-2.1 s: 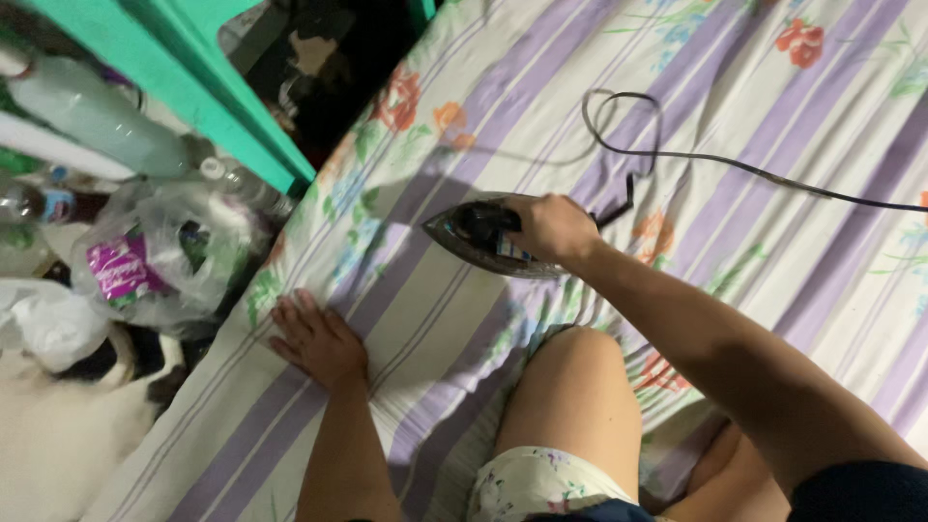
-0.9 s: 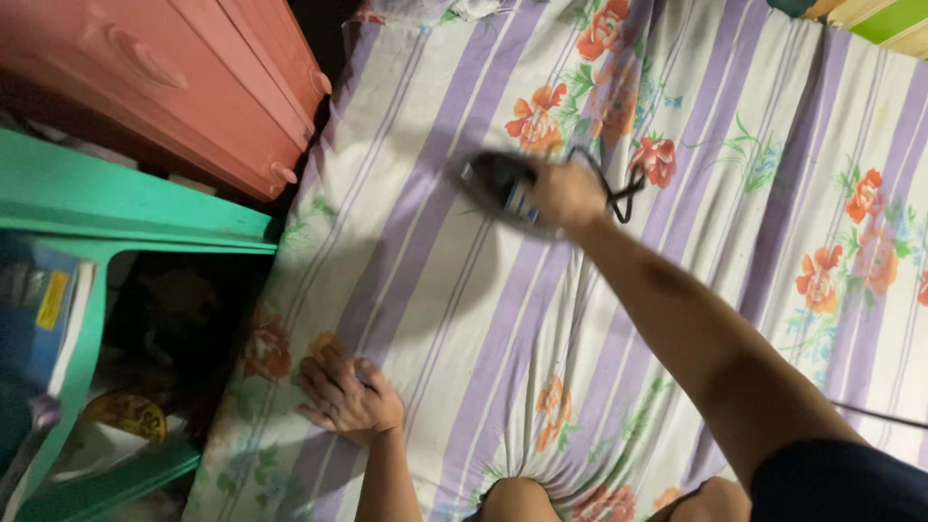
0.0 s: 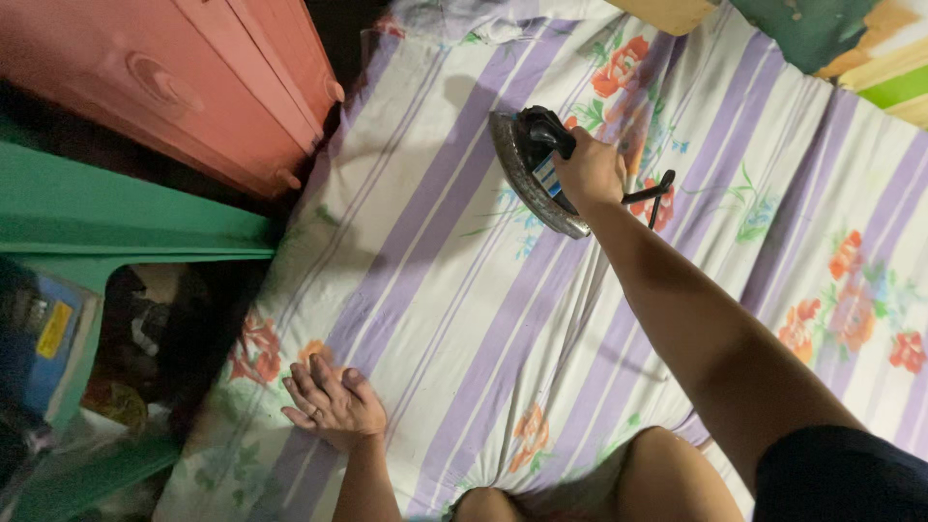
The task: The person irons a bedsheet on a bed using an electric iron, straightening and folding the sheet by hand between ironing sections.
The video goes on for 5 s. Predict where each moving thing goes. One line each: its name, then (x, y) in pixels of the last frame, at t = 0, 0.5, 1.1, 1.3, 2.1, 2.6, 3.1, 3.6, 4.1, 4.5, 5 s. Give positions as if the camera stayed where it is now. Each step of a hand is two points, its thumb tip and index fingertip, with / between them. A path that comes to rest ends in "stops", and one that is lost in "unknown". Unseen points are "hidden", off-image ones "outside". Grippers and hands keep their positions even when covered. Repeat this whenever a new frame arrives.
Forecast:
black electric iron: (541, 170) (499, 228) stops
purple-striped floral bedsheet: (544, 297) (544, 297) (557, 243) (560, 260) (569, 268) (576, 272) (570, 280) (567, 292) (570, 297) (566, 301) (563, 305)
left hand: (350, 369)/(314, 355) (469, 327)/(462, 317) (569, 274)/(545, 268) (567, 269)/(553, 263) (569, 286)/(557, 287) (606, 310)/(594, 306) (601, 339)/(581, 324) (647, 294)/(636, 289) (656, 269)/(658, 265) (667, 274)/(649, 267) (659, 267)/(650, 268)
right hand: (553, 151)/(565, 137) (627, 191)/(644, 176) (667, 126)/(690, 127) (683, 125)/(689, 126) (741, 77)/(752, 74) (774, 67)/(788, 64) (788, 51)/(798, 52) (765, 87)/(765, 76) (718, 100)/(735, 78) (705, 86)/(737, 64) (729, 53)/(728, 46)

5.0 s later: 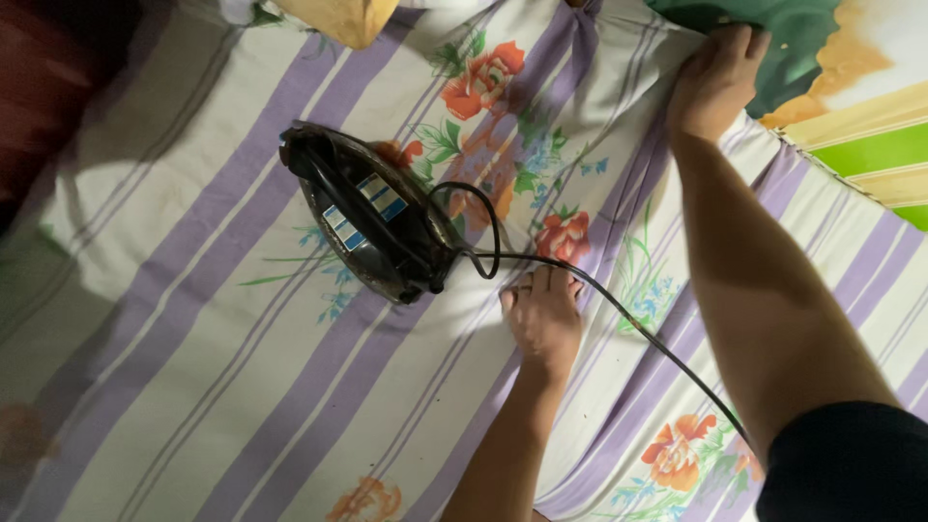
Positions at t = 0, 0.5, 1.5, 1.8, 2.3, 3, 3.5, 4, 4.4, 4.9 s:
black electric iron: (370, 213) (370, 213) (370, 213) (370, 213) (370, 213) (370, 213) (370, 213) (370, 213) (349, 159) (231, 372)
purple-striped floral bedsheet: (471, 297) (480, 287) (540, 258) (531, 253) (536, 240) (534, 251) (458, 255) stops
left hand: (578, 283)/(568, 282) (576, 309)/(562, 304) (548, 312)/(539, 296) (544, 307)/(536, 290) (540, 310)/(532, 292) (539, 308)/(532, 291) (546, 298)/(538, 279) (434, 375)/(423, 350) (202, 456)/(142, 438) (168, 461)/(125, 433)
right hand: (712, 47)/(714, 39) (673, 90)/(678, 61) (654, 62)/(679, 43) (654, 23)/(661, 6) (627, 38)/outside (594, 23)/(594, 31) (605, 57)/(659, 20) (296, 271)/(304, 187) (332, 138)/(348, 61) (206, 389)/(203, 314)

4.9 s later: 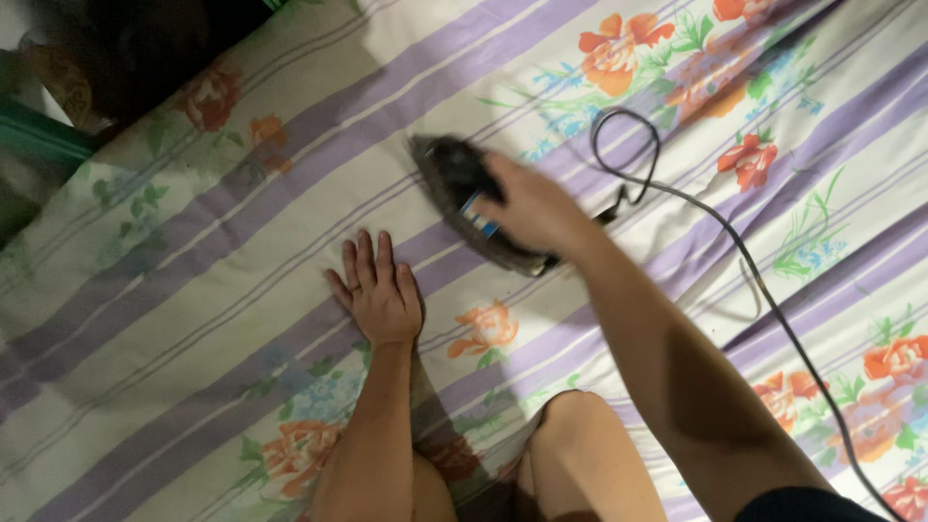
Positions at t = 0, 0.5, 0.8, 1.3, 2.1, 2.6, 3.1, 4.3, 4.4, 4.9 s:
black electric iron: (484, 206) (604, 154) (741, 93) (733, 168) (779, 143) (912, 83) (759, 200) (901, 130) (816, 183) outside
left hand: (403, 263)/(384, 234) (422, 262)/(399, 231) (421, 256)/(401, 229) (559, 196)/(536, 156) (568, 178)/(545, 141) (569, 172)/(547, 133) (571, 167)/(550, 128) (564, 163)/(545, 125) stops
right hand: (477, 204)/(489, 156) (621, 141)/(636, 112) (770, 81)/(801, 54) (774, 168)/(788, 142) (834, 145)/(854, 116) outside (802, 194)/(826, 165) outside (860, 186)/(883, 165) outside

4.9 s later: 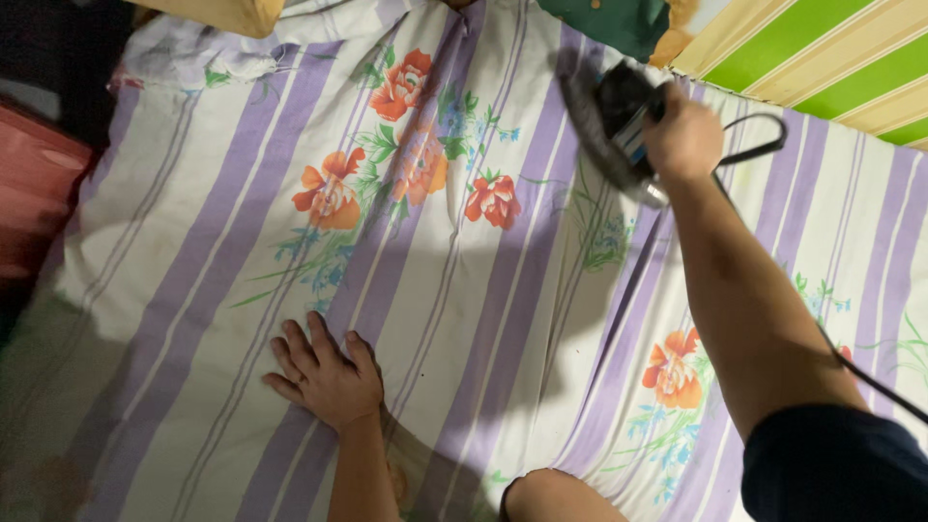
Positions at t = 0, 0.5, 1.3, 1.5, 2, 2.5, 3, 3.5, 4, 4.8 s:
black electric iron: (622, 130) (576, 236) (584, 239) (540, 329) (574, 220) (527, 324) (486, 366) (512, 285) (480, 325) (407, 400)
purple-striped floral bedsheet: (464, 276) (464, 276) (458, 336) (441, 338) (453, 351) (435, 358) (403, 384) (408, 408) (387, 441) (401, 465)
left hand: (350, 334)/(311, 316) (348, 340)/(311, 321) (318, 346)/(315, 357) (315, 345)/(311, 354) (317, 350)/(308, 354) (315, 350)/(307, 353) (309, 363)/(310, 366) (297, 401)/(272, 406) (282, 415)/(252, 419) (237, 378)/(231, 390)
right hand: (643, 118)/(658, 104) (596, 226)/(596, 207) (596, 226)/(599, 207) (561, 330)/(555, 301) (589, 209)/(593, 188) (551, 316)/(545, 287) (511, 360)/(496, 325) (523, 274)/(522, 251) (499, 313)/(499, 286) (435, 402)/(427, 369)

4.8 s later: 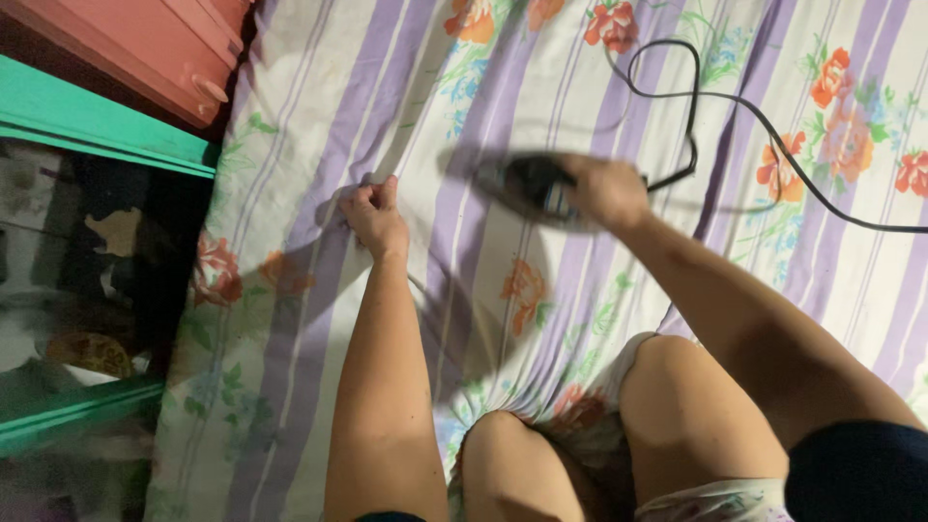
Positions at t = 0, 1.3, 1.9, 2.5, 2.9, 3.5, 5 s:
black electric iron: (539, 188) (480, 329) (503, 294) (430, 471) (481, 314) (446, 409) (564, 303)
purple-striped floral bedsheet: (522, 254) (490, 391) (454, 413) (463, 367) (460, 409) (507, 318) (581, 378)
left hand: (392, 180)/(383, 193) (328, 363)/(312, 373) (318, 466)/(308, 481) (296, 471)/(286, 489) (290, 467)/(280, 483) (289, 458)/(279, 473) (421, 397)/(377, 373)
right hand: (564, 188)/(558, 162) (496, 334)/(489, 303) (508, 285)/(508, 263) (444, 482)/(419, 460) (482, 310)/(480, 286) (462, 398)/(438, 384) (586, 305)/(573, 274)

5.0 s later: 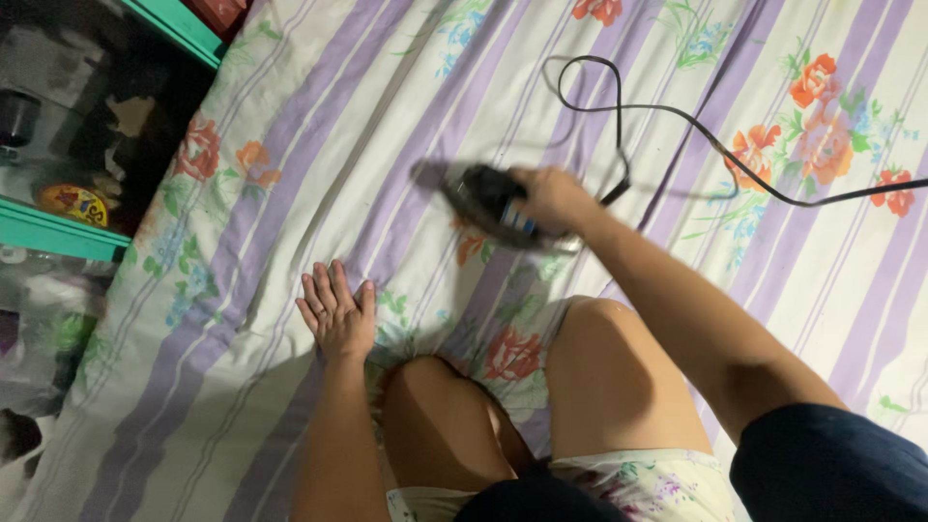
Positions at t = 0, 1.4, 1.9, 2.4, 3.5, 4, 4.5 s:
black electric iron: (502, 206) (535, 213) (511, 226) (530, 144) (456, 316) stops
purple-striped floral bedsheet: (500, 268) (500, 268) (500, 268) (500, 268) (382, 428) (366, 441) (300, 427)
left hand: (369, 285)/(333, 262) (362, 284)/(327, 259) (353, 286)/(322, 264) (349, 334)/(316, 315) (274, 401)/(252, 414) (251, 429)/(230, 442) (216, 470)/(211, 481)
right hand: (520, 207)/(512, 181) (549, 212)/(542, 187) (530, 231)/(525, 204) (539, 125)/(545, 103) (452, 318)/(455, 294) (390, 383)/(379, 369) (369, 375)/(369, 362)

